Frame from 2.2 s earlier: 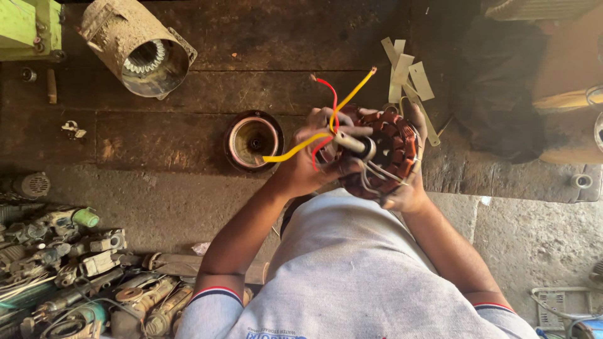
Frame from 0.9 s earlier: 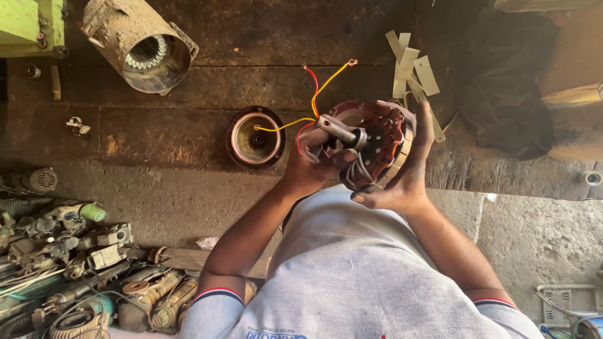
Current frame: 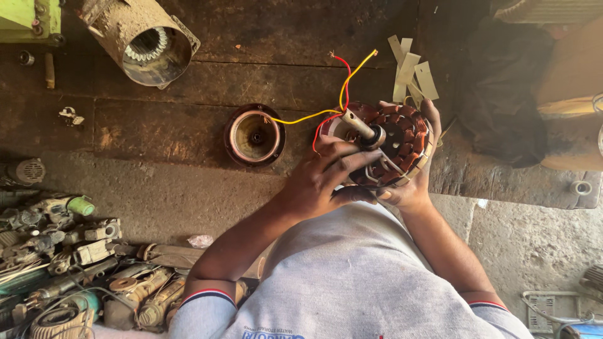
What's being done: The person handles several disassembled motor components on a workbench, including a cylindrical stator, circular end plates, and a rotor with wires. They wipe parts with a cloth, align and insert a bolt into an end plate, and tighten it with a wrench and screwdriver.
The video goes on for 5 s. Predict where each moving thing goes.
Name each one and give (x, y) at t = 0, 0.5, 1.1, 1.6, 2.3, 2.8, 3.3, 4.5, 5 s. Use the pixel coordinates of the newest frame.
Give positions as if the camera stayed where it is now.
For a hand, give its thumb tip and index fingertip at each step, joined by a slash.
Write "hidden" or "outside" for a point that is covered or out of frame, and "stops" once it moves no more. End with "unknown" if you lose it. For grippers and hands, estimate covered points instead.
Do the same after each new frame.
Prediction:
copper-wound motor core with shaft and wires: (392, 143) (379, 149) (374, 151) (353, 144) (366, 138) (376, 139) (372, 126) (323, 69) (323, 69)
copper-colored metal ring: (254, 136) (254, 136) (254, 136) (254, 136) (254, 136) (254, 136) (254, 136) (254, 136) (241, 142)
left hand: (371, 202)/(376, 154) (365, 161)/(351, 143) (365, 140)/(348, 149) (345, 126)/(334, 145) (321, 115)/(333, 123) (325, 121)/(339, 120) (332, 106)/(337, 106) (234, 132)/(227, 123) (218, 147)/(213, 143)
right hand: (381, 196)/(429, 100) (364, 202)/(417, 100) (360, 192)/(410, 112) (393, 184)/(419, 92) (352, 178)/(385, 99) (360, 181)/(396, 101) (353, 168)/(393, 90) (364, 154)/(367, 140) (256, 172)/(252, 160)

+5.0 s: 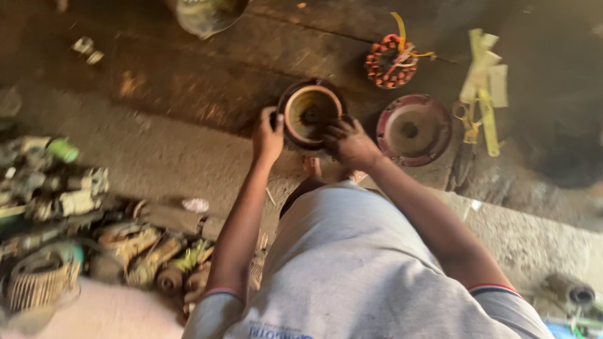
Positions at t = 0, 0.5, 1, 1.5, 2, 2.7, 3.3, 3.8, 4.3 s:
maroon end plate with center bearing: (312, 114) (316, 113) (315, 118) (283, 97) (270, 90) (301, 60) (284, 94) (306, 60) (323, 68)
copper-colored metal ring: (313, 114) (318, 114) (325, 107) (362, 116) (333, 106) stops
left hand: (282, 115)/(274, 108) (281, 102)/(280, 102) (282, 105)/(279, 102) (257, 105)/(247, 102) (252, 104)/(257, 100) (283, 62)/(293, 53) (278, 80)/(276, 78) (280, 83)/(288, 71) (286, 87)/(281, 69)
right hand: (326, 150)/(323, 136) (306, 152)/(310, 129) (318, 121)/(333, 109) (356, 145)/(355, 136) (465, 114)/(488, 95) (542, 44)/(560, 25) outside (585, 64)/outside (464, 103)/(473, 81)

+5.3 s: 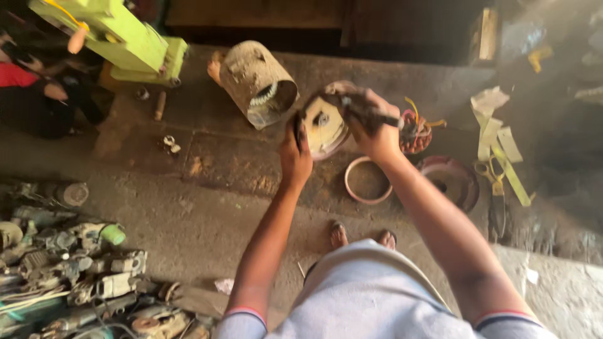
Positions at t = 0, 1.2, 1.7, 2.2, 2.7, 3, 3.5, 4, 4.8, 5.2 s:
maroon end plate with center bearing: (324, 124) (330, 87) (333, 121) (342, 108) (338, 102) (339, 108) (339, 107) (340, 101) (336, 101) (343, 96)
dark-handled cleaning brush: (366, 110) (363, 121) (388, 130) (375, 109) (366, 126) (376, 106) (354, 139) (377, 111) (377, 121) (369, 117)
left hand: (301, 120)/(296, 106) (308, 111)/(307, 92) (311, 126)/(323, 113) (312, 105)/(311, 94) (310, 101)/(308, 90) (314, 103)/(312, 91) (313, 103)/(309, 90) (311, 101)/(308, 92) stops
right hand: (339, 120)/(336, 107) (349, 130)/(352, 113) (377, 136)/(381, 119) (364, 119)/(367, 100) (352, 128)/(348, 108) (356, 120)/(354, 99) (354, 147)/(343, 118) (358, 135)/(356, 119) (363, 134)/(362, 120) (356, 140)/(353, 120)

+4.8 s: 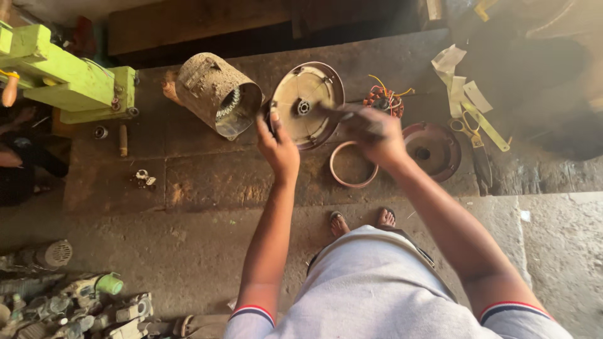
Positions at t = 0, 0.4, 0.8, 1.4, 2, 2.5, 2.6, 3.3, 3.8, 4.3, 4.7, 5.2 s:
copper-wound motor core with shaft and wires: (384, 105) (384, 105) (384, 105) (384, 105) (384, 105) (384, 105) (384, 105) (384, 105) (361, 80) (423, 52) (423, 62) (423, 62)
maroon end plate with center bearing: (307, 105) (313, 100) (315, 101) (312, 105) (313, 110) (326, 112) (328, 115) (275, 154) (287, 157) (283, 166) (282, 163) (288, 171)
copper-colored metal ring: (353, 164) (353, 164) (353, 164) (353, 164) (353, 164) (353, 164) (353, 164) (353, 164) (353, 164) (353, 164) (353, 164) (366, 79)
dark-handled cleaning brush: (352, 119) (344, 116) (348, 111) (336, 142) (393, 149) (378, 158) (358, 174) (474, 128) (480, 104) stops
left hand: (278, 111)/(275, 103) (279, 113)/(272, 102) (282, 115)/(275, 103) (277, 117)/(271, 108) (271, 128)/(266, 115) (285, 133)/(280, 117) (287, 129)/(283, 115) (254, 164)/(251, 160) (267, 167)/(259, 160) (264, 180)/(254, 175) (266, 181)/(256, 174) (271, 188)/(261, 182)
right hand: (342, 133)/(337, 119) (336, 140)/(329, 121) (346, 139)/(335, 123) (336, 157)/(326, 146) (375, 152)/(381, 142) (361, 167)/(363, 152) (344, 178)/(346, 164) (493, 121)/(482, 115) (370, 99)/(369, 83) (432, 50)/(435, 47) (410, 147)/(413, 130) (378, 116)/(369, 112)

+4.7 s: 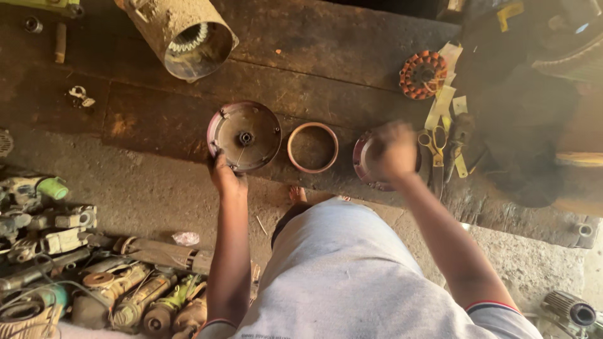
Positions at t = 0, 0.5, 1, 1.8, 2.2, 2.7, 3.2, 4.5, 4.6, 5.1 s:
maroon end plate with center bearing: (244, 137) (248, 147) (265, 151) (304, 146) (319, 150) (384, 157) (333, 126) (309, 138) (311, 139) (305, 152)
copper-colored metal ring: (313, 148) (335, 99) (378, 157) (411, 142) (407, 136) stops
maroon end plate with center hole: (383, 159) (383, 159) (376, 158) (408, 143) (404, 137) stops
left hand: (222, 153)/(213, 142) (226, 161)/(217, 152) (243, 161)/(233, 151) (280, 143)/(276, 136) (292, 142)/(288, 133) (343, 169)/(352, 147) (299, 132)/(300, 107) (309, 141)/(309, 137) (310, 142)/(309, 137) (311, 134)/(306, 128)
right hand: (377, 156)/(385, 139) (354, 118)/(347, 111) (385, 184)/(380, 179) (395, 171)/(404, 157) (330, 174)/(328, 161) (372, 159)/(367, 180) (331, 155)/(323, 131) (332, 161)/(344, 139) (332, 160)/(345, 137) (346, 165)/(361, 146)

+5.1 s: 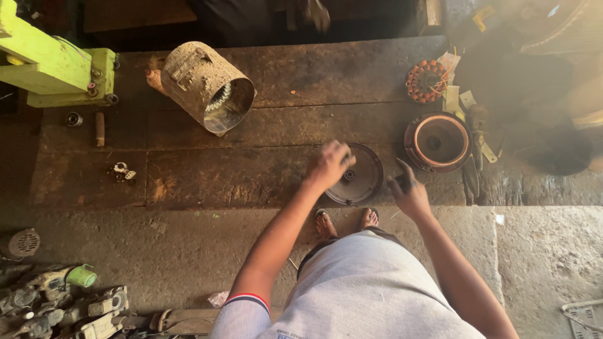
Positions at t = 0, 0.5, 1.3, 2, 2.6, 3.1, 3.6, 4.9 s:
metal puller bolt with nut: hidden hidden hidden (364, 99) (375, 94) (433, 144) (436, 180) (403, 172)
left hand: (352, 157)/(345, 153) (308, 87)/(296, 78) (338, 78)/(329, 68) (369, 118)/(359, 104) (386, 106)/(382, 103) (435, 156)/(432, 148) (440, 192)/(433, 172) (386, 164)/(386, 145)
right hand: (390, 180)/(400, 160) (414, 202)/(423, 186) (417, 190)/(422, 176) (422, 185)/(423, 173) (442, 182)/(441, 170) (444, 163)/(437, 156) (450, 186)/(446, 176) (413, 179)/(412, 172)

